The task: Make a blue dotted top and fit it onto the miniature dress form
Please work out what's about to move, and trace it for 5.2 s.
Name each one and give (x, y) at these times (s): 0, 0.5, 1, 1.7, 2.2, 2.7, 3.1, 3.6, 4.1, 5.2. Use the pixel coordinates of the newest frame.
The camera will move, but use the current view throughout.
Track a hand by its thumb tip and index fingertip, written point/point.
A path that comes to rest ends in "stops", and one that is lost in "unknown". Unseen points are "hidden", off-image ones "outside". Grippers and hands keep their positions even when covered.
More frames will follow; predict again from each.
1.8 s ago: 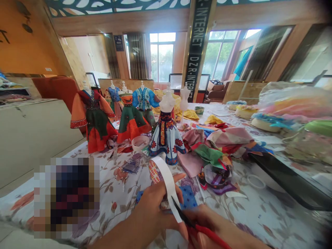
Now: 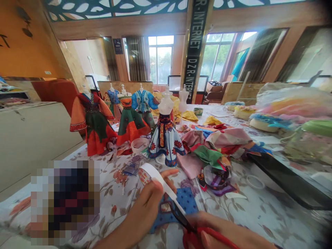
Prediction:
red-handled scissors: (196, 232) (219, 174) (227, 175) (225, 178) stops
roll of white double-sided tape: (149, 177) (137, 176) (136, 187) (147, 201) (148, 199) (148, 197) (149, 196) (157, 189) (167, 196) (189, 173)
narrow white tape strip: (179, 207) (171, 180) (169, 187) (180, 197) (178, 205) (174, 207) (172, 209) (190, 182) (191, 176) (219, 163)
left hand: (166, 178)/(178, 177) (167, 176)/(165, 162) (177, 189)/(172, 165) (179, 210)/(179, 176) unknown
right hand: outside/(182, 243) (208, 167)/(213, 181) (225, 172)/(229, 174) (187, 189)/(186, 209) (184, 204)/(184, 219) (183, 208)/(177, 220) (181, 210)/(174, 225) (194, 192)/(186, 193) (189, 218)/(192, 182) (199, 189)/(214, 168)

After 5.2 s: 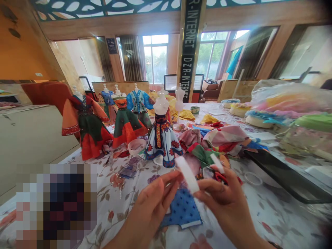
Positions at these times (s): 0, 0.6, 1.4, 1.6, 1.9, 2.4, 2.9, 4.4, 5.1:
roll of white double-sided tape: (187, 175) (199, 164) stops
blue dotted fabric top: (179, 211) (165, 208) (178, 221) (178, 221) (178, 221) (178, 221) (178, 221) (188, 214) (185, 213)
narrow white tape strip: (217, 163) (202, 176) (184, 192) (184, 195) (183, 195) (183, 195) (183, 195) (185, 198) (184, 200)
left hand: (165, 178)/(180, 176) outside/(203, 216) (177, 192)/(177, 201) (177, 192)/(178, 203) (177, 193)/(176, 206) (179, 194)/(178, 207) (178, 192)/(175, 205) (190, 218)/(192, 221) (196, 248)/(198, 237)
right hand: (198, 190)/(212, 168) (210, 174)/(196, 166) (194, 183)/(195, 204) (191, 188)/(196, 210) (190, 190)/(187, 201) (195, 197)/(184, 185) (192, 184)/(190, 190) (191, 190)/(194, 198) (190, 192)/(192, 202)

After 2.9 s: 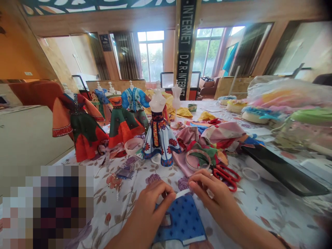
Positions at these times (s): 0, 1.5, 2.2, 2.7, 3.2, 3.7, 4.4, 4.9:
blue dotted fabric top: (179, 220) (187, 213) (184, 212) (184, 212) (185, 217) (186, 219) stops
left hand: (176, 192)/(174, 205) (189, 218)/(192, 221) outside/(198, 237) outside/(199, 236) (192, 231)/(185, 220) (195, 241)/(184, 215) (187, 226)/(179, 215) (187, 224)/(176, 221)
right hand: (191, 183)/(188, 189) (189, 188)/(193, 197) (189, 190)/(191, 200) (189, 191)/(192, 201) (188, 192)/(190, 200) (190, 193)/(192, 196) (189, 193)/(188, 197) (189, 194)/(188, 198)

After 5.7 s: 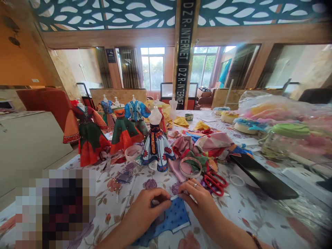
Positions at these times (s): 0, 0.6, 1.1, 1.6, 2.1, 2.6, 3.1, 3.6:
blue dotted fabric top: (170, 219) (169, 221) (169, 223) (170, 226) stops
left hand: (172, 202)/(172, 203) (173, 204)/(176, 207) (173, 203)/(177, 208) (173, 205)/(176, 212) (173, 205)/(176, 213) (173, 206)/(175, 215) (174, 207)/(176, 216) (174, 204)/(176, 212)
right hand: (180, 191)/(178, 196) (179, 199)/(175, 204) (178, 202)/(175, 209) (176, 208)/(171, 211) (177, 208)/(172, 211) (177, 210)/(172, 211) (177, 212)/(171, 213) (178, 211)/(171, 214)

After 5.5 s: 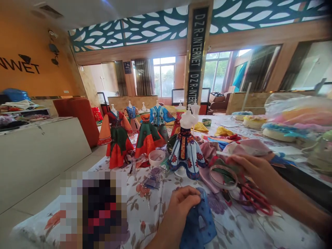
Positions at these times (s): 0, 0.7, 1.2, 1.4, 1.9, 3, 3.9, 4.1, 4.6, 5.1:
blue dotted fabric top: (199, 221) (200, 224) (205, 222) (204, 219) (205, 221) (218, 202) (210, 196) (208, 197) (201, 204) (201, 203)
left hand: (199, 199)/(199, 199) (202, 203)/(203, 204) (200, 203)/(203, 204) (201, 204)/(202, 205) (201, 202)/(204, 205) (223, 217)/(218, 202) (220, 204)/(222, 208) (206, 196)/(211, 202) (187, 193)/(191, 191) (188, 194)/(195, 192)
right hand: (232, 155)/(228, 164) (184, 134)/(182, 129) (204, 142)/(201, 138) (203, 171)/(208, 183) (225, 229)/(218, 206) (222, 177)/(222, 167) (216, 195)/(221, 187) (214, 199)/(218, 190) (222, 226)/(213, 197) (212, 205)/(206, 198)

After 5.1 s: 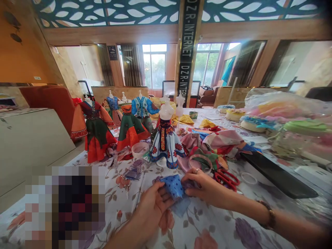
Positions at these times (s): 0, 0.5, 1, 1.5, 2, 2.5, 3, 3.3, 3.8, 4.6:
blue dotted fabric top: (175, 191) (181, 197) (183, 198) (182, 199) (182, 199) (182, 197) (185, 198) stops
left hand: (165, 184)/(170, 182) (174, 184)/(173, 186) (180, 185)/(177, 191) (175, 185)/(177, 189) (174, 186)/(177, 190) (183, 195)/(176, 186) (184, 193)/(180, 185) (186, 197)/(183, 196) (185, 212)/(183, 198) (180, 209)/(177, 201)
right hand: (186, 191)/(181, 186) (190, 197)/(198, 198) (192, 192)/(192, 188) (191, 202)/(185, 195) (194, 202)/(186, 203) (200, 204)/(189, 199) (213, 208)/(190, 196) (208, 206)/(195, 204) (206, 206)/(195, 204) (206, 210)/(193, 205)

